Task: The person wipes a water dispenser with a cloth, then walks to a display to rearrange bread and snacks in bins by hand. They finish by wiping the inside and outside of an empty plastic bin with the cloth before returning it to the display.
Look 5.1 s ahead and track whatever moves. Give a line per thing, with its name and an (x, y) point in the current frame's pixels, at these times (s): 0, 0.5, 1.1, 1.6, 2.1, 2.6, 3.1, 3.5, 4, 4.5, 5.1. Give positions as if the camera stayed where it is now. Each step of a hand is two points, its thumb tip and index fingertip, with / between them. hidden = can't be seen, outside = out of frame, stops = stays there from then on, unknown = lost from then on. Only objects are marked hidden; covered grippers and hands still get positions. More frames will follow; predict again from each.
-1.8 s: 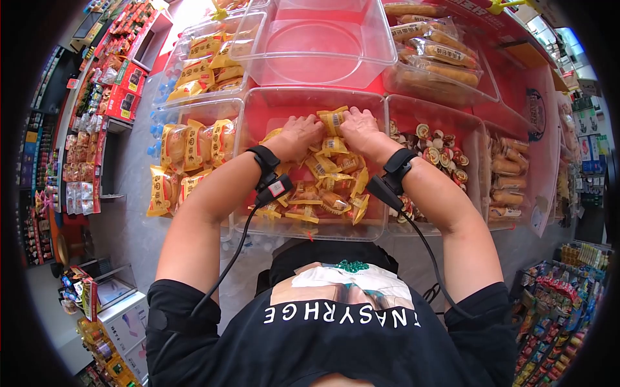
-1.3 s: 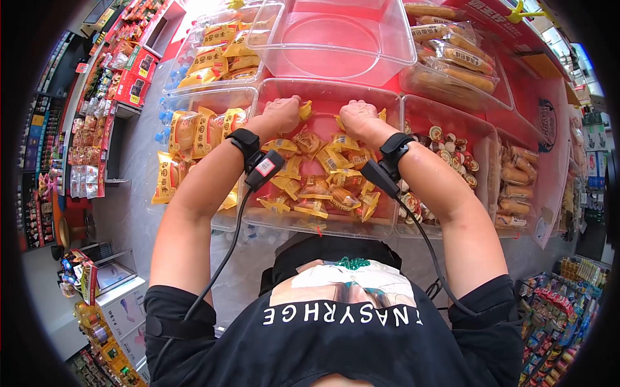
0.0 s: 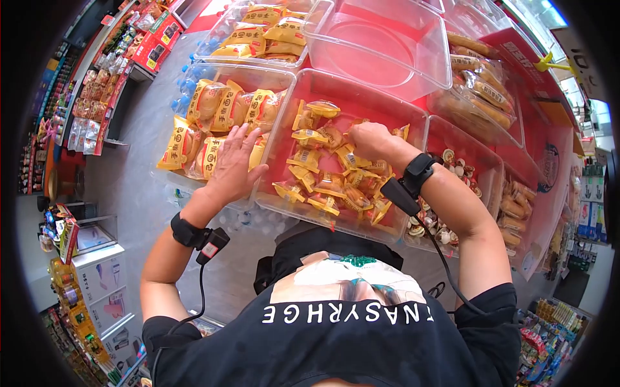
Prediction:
left hand: (261, 165)/(257, 128) (251, 172)/(238, 151) (253, 173)/(247, 160) (253, 173)/(248, 165) (253, 173)/(248, 166) (254, 173)/(249, 166) (253, 174)/(248, 167) (254, 175)/(248, 169) stops
right hand: (361, 152)/(356, 148) (328, 145)/(329, 123) (355, 136)/(352, 128) (361, 174)/(333, 158) (362, 165)/(339, 156) (359, 166)/(330, 157) (356, 167)/(337, 157) (340, 161)/(340, 157) (322, 153)/(341, 151) (317, 180)/(321, 156) (319, 193)/(316, 171)

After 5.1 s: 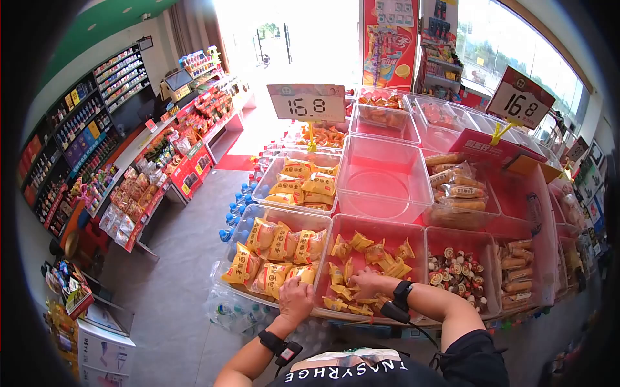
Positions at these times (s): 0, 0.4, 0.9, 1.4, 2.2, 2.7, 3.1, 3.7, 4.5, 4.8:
small chocolate snack cup: hidden hidden hidden hidden (500, 292) (500, 292) (500, 292) (500, 292) (527, 271) (537, 263)
left hand: (312, 287)/(307, 286) (309, 284)/(303, 283) (301, 284)/(291, 271) (457, 306)/(460, 293) (464, 280)/(472, 269) (458, 299)/(460, 273) (459, 306)/(473, 286) (452, 297)/(453, 271) (459, 269)/(446, 269) (538, 247)/(536, 250)
right hand: (357, 300)/(352, 286) (394, 320)/(391, 313) outside outside (515, 281)/(514, 279) (513, 276)/(513, 274) (520, 281)/(522, 278) (520, 282)/(522, 279) (554, 298)/(554, 296) (563, 316)/(562, 316)

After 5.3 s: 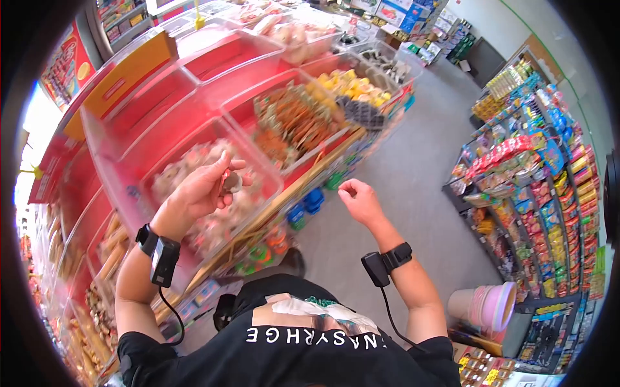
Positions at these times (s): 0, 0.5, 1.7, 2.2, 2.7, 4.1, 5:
dark checkered cloth: (360, 113) (350, 106) outside outside outside (62, 323) (69, 329)
small chocolate snack cup: (231, 182) (289, 153) hidden outside hidden hidden hidden
left hand: (224, 153)/(244, 167) (295, 135)/(299, 131) outside outside outside (66, 332)/(65, 319) (74, 336)/(72, 332)
right hand: (340, 192)/(343, 189) (349, 117)/(361, 94) outside outside outside (63, 328)/(60, 317) (64, 327)/(64, 322)

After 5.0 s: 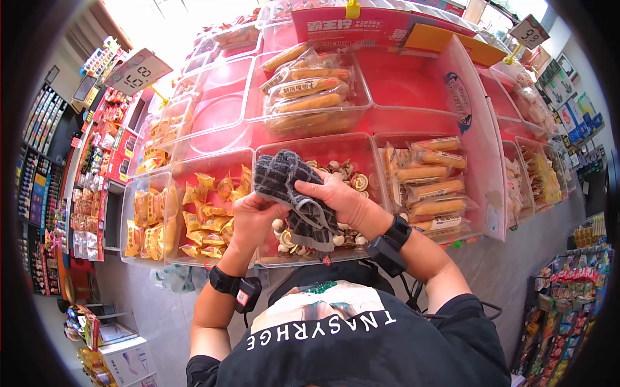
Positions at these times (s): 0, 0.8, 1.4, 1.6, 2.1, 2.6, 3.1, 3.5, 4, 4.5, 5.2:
dark checkered cloth: (294, 192) (316, 185) (340, 182) (311, 185) (312, 182) (420, 187) (430, 204) (417, 197) (425, 205) (451, 238) (432, 228)
left hand: (286, 206)/(283, 197) (323, 212)/(307, 195) (302, 201)/(300, 199) (296, 190)/(310, 194) (297, 199)/(305, 199) (229, 195)/(225, 176) (214, 201)/(211, 194) (238, 192)/(232, 171) (243, 224)/(254, 204) (234, 234)/(246, 215) (231, 233)/(236, 198)
right hand: (298, 182)/(287, 175) (312, 177)/(319, 171) (344, 160)/(342, 157) (318, 191)/(320, 174) (322, 174)/(320, 170) (434, 171)/(424, 167) (448, 189)/(437, 184) (435, 180)/(424, 177) (447, 191)/(438, 186) (473, 228)/(464, 219) (454, 218)/(453, 211)

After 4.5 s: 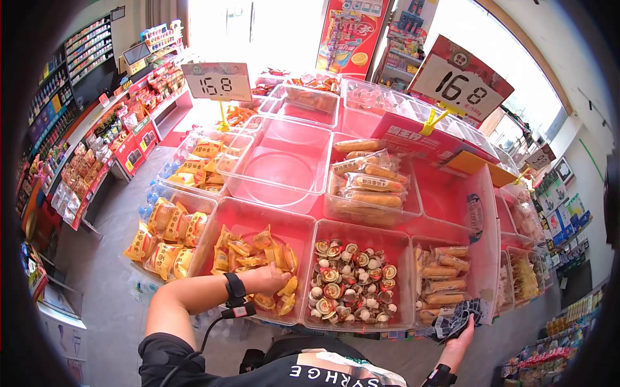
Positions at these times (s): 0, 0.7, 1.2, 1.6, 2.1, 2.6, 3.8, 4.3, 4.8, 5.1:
dark checkered cloth: (455, 320) (445, 312) (479, 380) outside (516, 349) (537, 268) (508, 221) (505, 217) (497, 228) (498, 216)
left hand: (274, 289)/(289, 275) (277, 288)/(292, 258) (422, 317)/(419, 289) (433, 310)/(435, 284) (499, 241)/(501, 223) (492, 236)/(489, 227) (516, 236)/(510, 222) (519, 240)/(512, 224) stops
right hand: (473, 313)/(466, 307) (463, 305)/(461, 300) (492, 380)/(490, 373) outside (526, 348)/(523, 344) (541, 263)/(541, 261) (508, 217)/(507, 213) (505, 218)/(504, 214) (499, 231)/(494, 226) (501, 219)/(498, 215)

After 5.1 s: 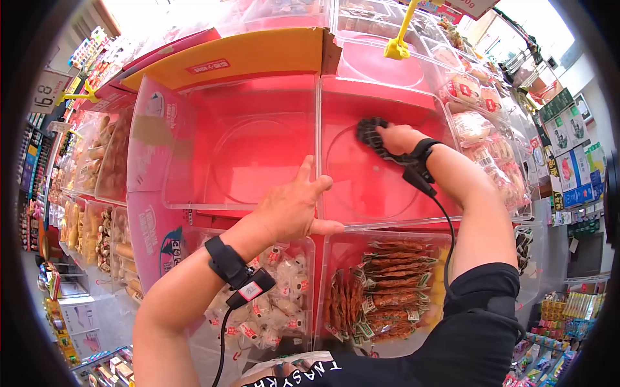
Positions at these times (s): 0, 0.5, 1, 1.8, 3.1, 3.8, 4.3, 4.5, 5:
dark checkered cloth: (378, 137) (386, 206) (377, 129) (405, 153) outside outside outside outside outside
empty clear plastic bin: (386, 157) (386, 157) (386, 157) (392, 153) (474, 283) outside outside outside outside
left hand: (338, 232)/(325, 181) (339, 233)/(323, 183) (341, 233)/(327, 183) (341, 230)/(331, 178) (405, 368)/(396, 361) unknown
right hand: (385, 145)/(381, 136) (379, 204)/(382, 210) (372, 127)/(373, 122) (424, 158)/(404, 145) outside/(462, 385) outside outside outside outside

